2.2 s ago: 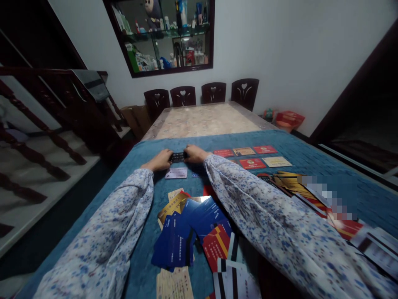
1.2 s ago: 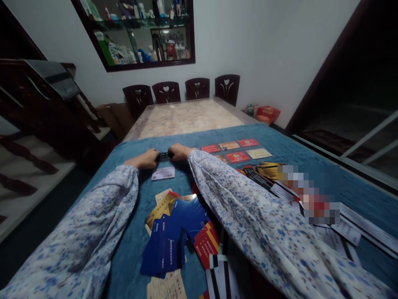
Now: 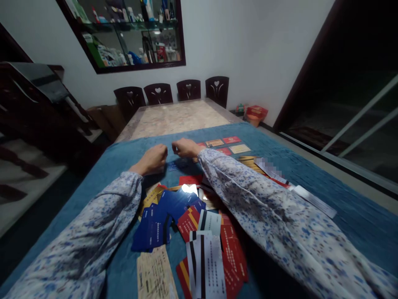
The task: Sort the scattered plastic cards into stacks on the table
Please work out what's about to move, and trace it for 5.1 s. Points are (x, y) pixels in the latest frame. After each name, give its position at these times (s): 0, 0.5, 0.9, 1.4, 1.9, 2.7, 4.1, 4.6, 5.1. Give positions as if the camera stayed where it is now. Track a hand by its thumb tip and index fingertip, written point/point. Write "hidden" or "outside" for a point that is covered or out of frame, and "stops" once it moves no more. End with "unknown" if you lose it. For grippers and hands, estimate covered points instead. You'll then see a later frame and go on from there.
white card with magnetic stripe: hidden (213, 184) (213, 184) (213, 184) (213, 184) (208, 179) (204, 169) stops
left hand: (164, 156)/(167, 157) (177, 160)/(181, 159) (191, 170)/(194, 168) (203, 188)/(212, 181) (202, 188)/(211, 182) (201, 186)/(203, 183) (195, 170)/(198, 171) (193, 175)/(200, 166) (193, 177)/(200, 166)
right hand: (177, 152)/(174, 152) (196, 158)/(192, 158) (209, 168)/(206, 165) (214, 173)/(212, 172) (215, 178)/(215, 178) (213, 188)/(211, 180) (215, 166)/(208, 165) (214, 169)/(208, 164) (213, 174)/(206, 163)

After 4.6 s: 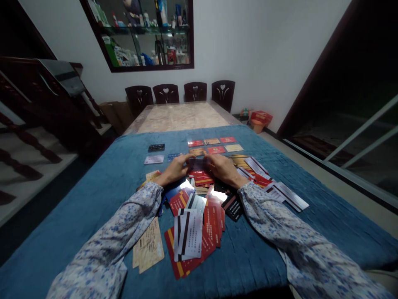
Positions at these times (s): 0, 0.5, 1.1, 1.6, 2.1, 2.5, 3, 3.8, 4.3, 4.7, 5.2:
white card with magnetic stripe: (197, 164) (198, 163) (198, 162) (194, 162) (183, 160) (174, 160) (163, 159) (154, 159) stops
left hand: (188, 166)/(196, 160) (188, 168)/(196, 160) (189, 170)/(196, 157) (186, 168)/(191, 157) (175, 168)/(180, 157) (166, 167)/(171, 157) (156, 166)/(161, 157) (148, 166)/(153, 159) stops
right hand: (208, 164)/(203, 159) (207, 168)/(201, 158) (205, 170)/(201, 155) (201, 169)/(199, 157) (192, 167)/(189, 156) (182, 166)/(181, 157) (172, 166)/(172, 159) (162, 165)/(162, 160) stops

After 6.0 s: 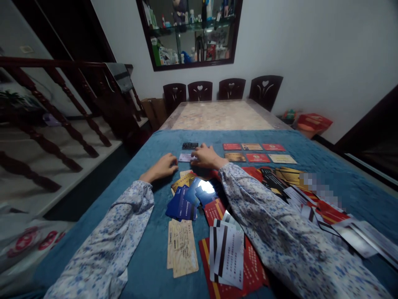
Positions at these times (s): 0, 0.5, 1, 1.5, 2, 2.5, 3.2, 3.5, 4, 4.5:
gold card: (187, 175) (187, 175) (184, 176) (182, 176) (182, 173) (182, 170) (182, 165) (184, 163) (191, 163) (210, 155)
left hand: (177, 168)/(177, 167) (182, 182)/(174, 181) (182, 185)/(177, 181) (180, 179)/(176, 176) (181, 174)/(176, 172) (179, 177)/(177, 167) (178, 173)/(179, 163) (180, 171)/(179, 162) (187, 171)/(188, 161) (205, 163)/(207, 153)
right hand: (192, 164)/(191, 159) (188, 175)/(187, 171) (187, 177)/(187, 175) (186, 174)/(185, 172) (187, 177)/(183, 168) (189, 173)/(186, 162) (193, 171)/(189, 161) (194, 169)/(191, 160) (203, 168)/(200, 161) (224, 161)/(221, 155)

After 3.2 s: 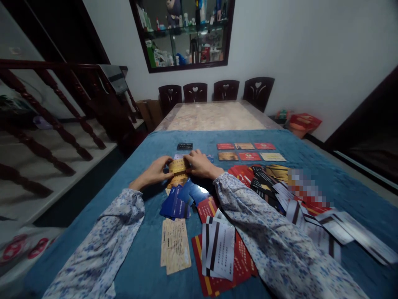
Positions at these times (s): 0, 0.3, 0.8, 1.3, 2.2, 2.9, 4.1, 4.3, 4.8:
gold card: (177, 166) (179, 164) (187, 163) (206, 155) (225, 151) (227, 154) (228, 154) (228, 154) (232, 154)
left hand: (173, 174)/(174, 164) (174, 172)/(174, 163) (181, 171)/(183, 161) (199, 163)/(201, 153) (218, 157)/(220, 150) (220, 160)/(220, 155) (219, 160)/(220, 156) (219, 160)/(220, 156) (224, 159)/(227, 155)
right hand: (187, 171)/(184, 161) (189, 169)/(185, 160) (197, 169)/(194, 161) (217, 161)/(214, 155) (234, 156)/(230, 151) (235, 159)/(230, 154) (235, 160)/(229, 154) (233, 158)/(228, 151) (239, 148)/(234, 146)

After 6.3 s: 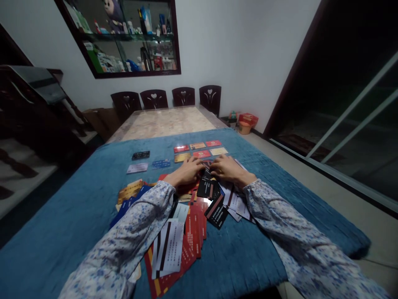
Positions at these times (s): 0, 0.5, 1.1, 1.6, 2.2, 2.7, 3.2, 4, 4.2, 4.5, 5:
black card with white lettering: (207, 173) (207, 173) (206, 171) (205, 169) (205, 166) (206, 162) (205, 163) (204, 167) (205, 166) (204, 164) (203, 163)
left hand: (197, 174)/(207, 171) (196, 175)/(209, 171) (198, 173)/(206, 173) (195, 170)/(201, 171) (195, 166)/(199, 168) (194, 164)/(200, 164) (196, 164)/(201, 164) (196, 166)/(198, 167) (194, 167)/(197, 166) (193, 168)/(199, 163) (193, 171)/(199, 162)
right hand: (211, 174)/(210, 172) (207, 181)/(207, 172) (212, 175)/(211, 174) (213, 166)/(211, 168) (215, 167)/(213, 167) (213, 166)/(212, 167) (213, 160)/(210, 161) (211, 163)/(207, 164) (213, 164)/(208, 162) (213, 165)/(208, 161) (213, 169)/(205, 159)

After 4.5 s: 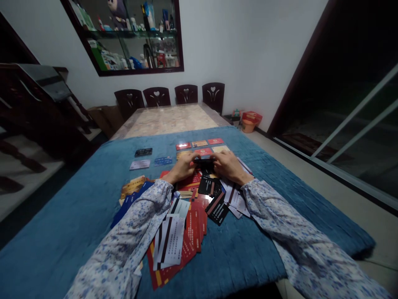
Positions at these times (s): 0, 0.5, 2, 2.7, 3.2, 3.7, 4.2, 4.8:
black card with white lettering: (205, 161) (205, 160) (187, 162) (167, 163) (156, 160) (148, 157) (145, 155) (145, 154)
left hand: (194, 165)/(200, 160) (194, 169)/(201, 159) (176, 171)/(182, 159) (156, 171)/(161, 160) (147, 167)/(152, 157) (140, 164)/(145, 156) (137, 162)/(142, 154) (137, 160)/(143, 156)
right hand: (215, 162)/(209, 158) (214, 166)/(206, 157) (196, 169)/(192, 158) (176, 167)/(172, 159) (164, 164)/(162, 158) (157, 160)/(155, 155) (153, 157)/(152, 154) (154, 157)/(152, 155)

